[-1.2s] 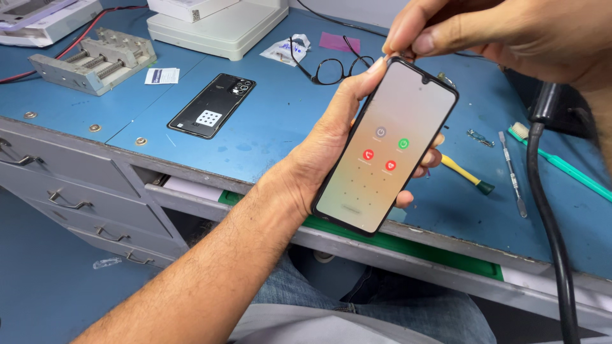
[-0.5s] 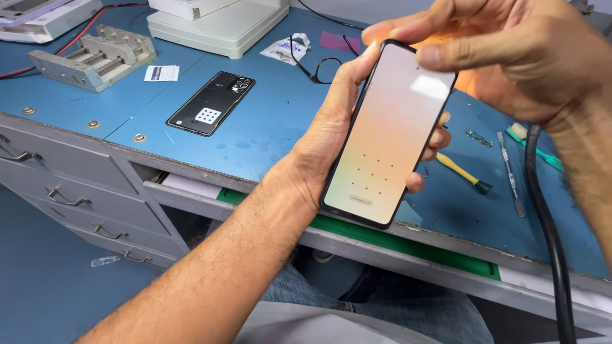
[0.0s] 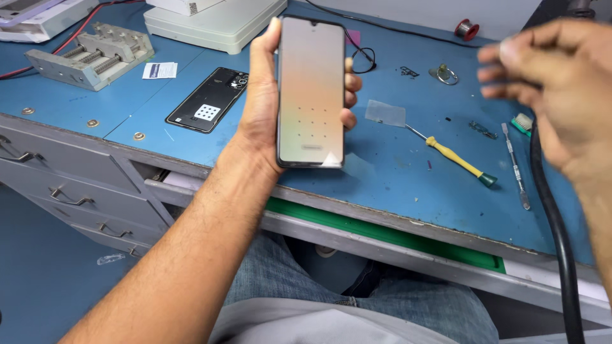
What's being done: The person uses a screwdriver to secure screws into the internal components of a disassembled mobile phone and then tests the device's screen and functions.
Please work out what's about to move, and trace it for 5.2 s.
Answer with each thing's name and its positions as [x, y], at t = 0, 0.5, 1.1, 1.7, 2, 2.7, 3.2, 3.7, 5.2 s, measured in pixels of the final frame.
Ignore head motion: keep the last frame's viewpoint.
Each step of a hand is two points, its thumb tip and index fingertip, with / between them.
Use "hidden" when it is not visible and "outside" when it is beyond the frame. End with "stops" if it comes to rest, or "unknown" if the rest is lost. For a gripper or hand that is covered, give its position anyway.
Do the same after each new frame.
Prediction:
Samsung smartphone without back cover: [312, 92] [312, 107] [303, 103] [260, 86] [260, 90] [261, 93] [266, 93] [269, 93] [331, 104]
left hand: [270, 19]/[346, 64] [268, 44]/[337, 76] [264, 43]/[331, 67] [217, 22]/[288, 53] [230, 26]/[293, 64] [230, 25]/[295, 67] [233, 26]/[298, 68] [234, 20]/[302, 67] [282, 26]/[365, 74]
right hand: [509, 60]/[510, 61] [418, 191]/[431, 147] [434, 188]/[376, 201] [342, 242]/[290, 263] [297, 246]/[270, 218] [378, 274]/[333, 260] [456, 236]/[424, 236] [458, 176]/[447, 182] [453, 171]/[437, 175]

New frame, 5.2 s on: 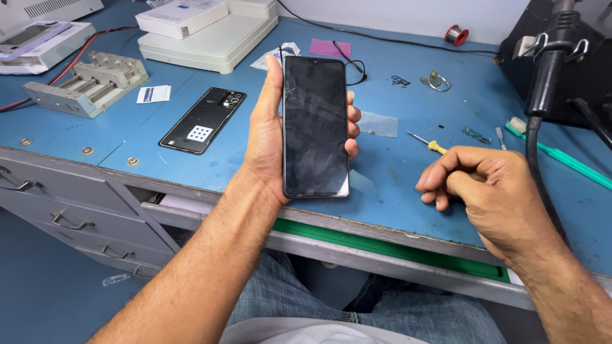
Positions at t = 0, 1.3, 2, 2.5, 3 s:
Samsung smartphone without back cover: [316, 127] [329, 101] [378, 140] [384, 135] [373, 142]
left hand: [262, 57]/[346, 95] [277, 14]/[362, 73] [383, 89]/[370, 103] [383, 89]/[377, 88] [381, 112]/[372, 97]
right hand: [444, 182]/[428, 188] [443, 180]/[427, 185] [401, 188]/[371, 145] [396, 189]/[372, 145] [404, 179]/[370, 155]

